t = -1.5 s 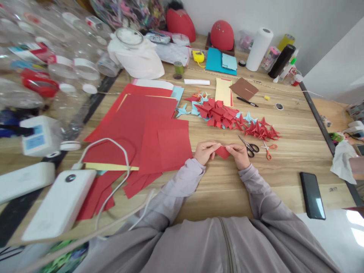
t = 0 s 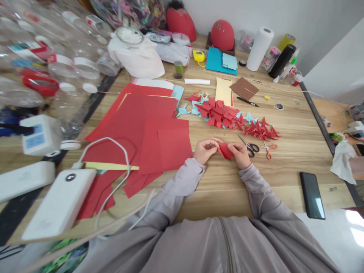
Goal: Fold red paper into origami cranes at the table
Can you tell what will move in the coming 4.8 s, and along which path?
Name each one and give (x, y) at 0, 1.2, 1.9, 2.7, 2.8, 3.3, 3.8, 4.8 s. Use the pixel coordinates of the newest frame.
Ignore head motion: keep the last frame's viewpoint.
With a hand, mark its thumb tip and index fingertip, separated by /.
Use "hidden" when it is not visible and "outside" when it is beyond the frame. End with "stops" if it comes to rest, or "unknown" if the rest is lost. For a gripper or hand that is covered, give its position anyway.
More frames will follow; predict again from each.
left hand: (220, 148)/(219, 148) (221, 143)/(223, 143) (223, 138)/(225, 139) (223, 137)/(225, 139) stops
right hand: (228, 145)/(225, 147) (227, 145)/(225, 141) (226, 144)/(227, 136) (227, 141)/(225, 142) (227, 141)/(227, 140) (228, 140)/(228, 143) (226, 142)/(227, 142) (229, 138)/(229, 147)

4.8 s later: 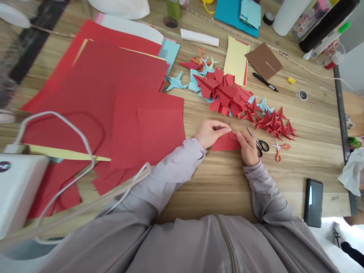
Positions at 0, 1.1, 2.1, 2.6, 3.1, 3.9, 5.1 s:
right hand: (237, 133)/(235, 143) (236, 135)/(233, 133) (234, 134)/(234, 139) (235, 133)/(235, 136) (234, 134)/(235, 133) (233, 137)/(235, 134) (235, 138)/(230, 137)

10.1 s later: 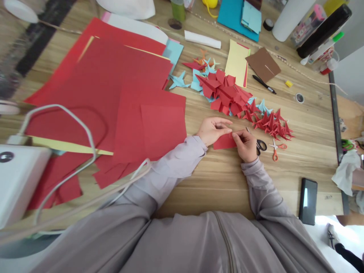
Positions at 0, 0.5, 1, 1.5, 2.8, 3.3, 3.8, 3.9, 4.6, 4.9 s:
left hand: (233, 131)/(233, 123) (234, 133)/(233, 122) (234, 133)/(233, 124) (233, 130)/(228, 124) (234, 137)/(232, 127) (234, 140)/(234, 130) (233, 139)/(234, 126) (233, 139)/(233, 126) (232, 137)/(234, 126) (232, 135)/(233, 120)
right hand: (233, 134)/(232, 137) (234, 133)/(232, 136) (233, 134)/(232, 137) (234, 133)/(237, 140) (228, 139)/(230, 141) (227, 141)/(230, 142) (228, 141)/(231, 143) (228, 141)/(231, 143) (232, 138)/(231, 140) (234, 137)/(233, 139)

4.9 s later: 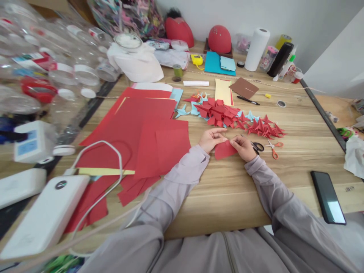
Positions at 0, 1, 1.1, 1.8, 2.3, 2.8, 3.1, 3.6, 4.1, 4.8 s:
left hand: (228, 140)/(227, 130) (228, 140)/(226, 129) (228, 140)/(226, 129) (229, 142)/(228, 132) (229, 142)/(227, 129) (229, 142)/(228, 131) (229, 139)/(227, 131) (230, 139)/(229, 132) (226, 132)/(225, 128) (227, 136)/(225, 137)

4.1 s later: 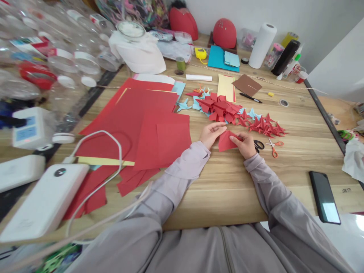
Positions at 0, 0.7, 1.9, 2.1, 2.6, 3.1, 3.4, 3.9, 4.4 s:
left hand: (227, 129)/(227, 125) (229, 133)/(226, 133) (228, 135)/(232, 131) (229, 136)/(229, 129) (228, 135)/(230, 130) (230, 132)/(230, 132) (233, 136)/(232, 135) stops

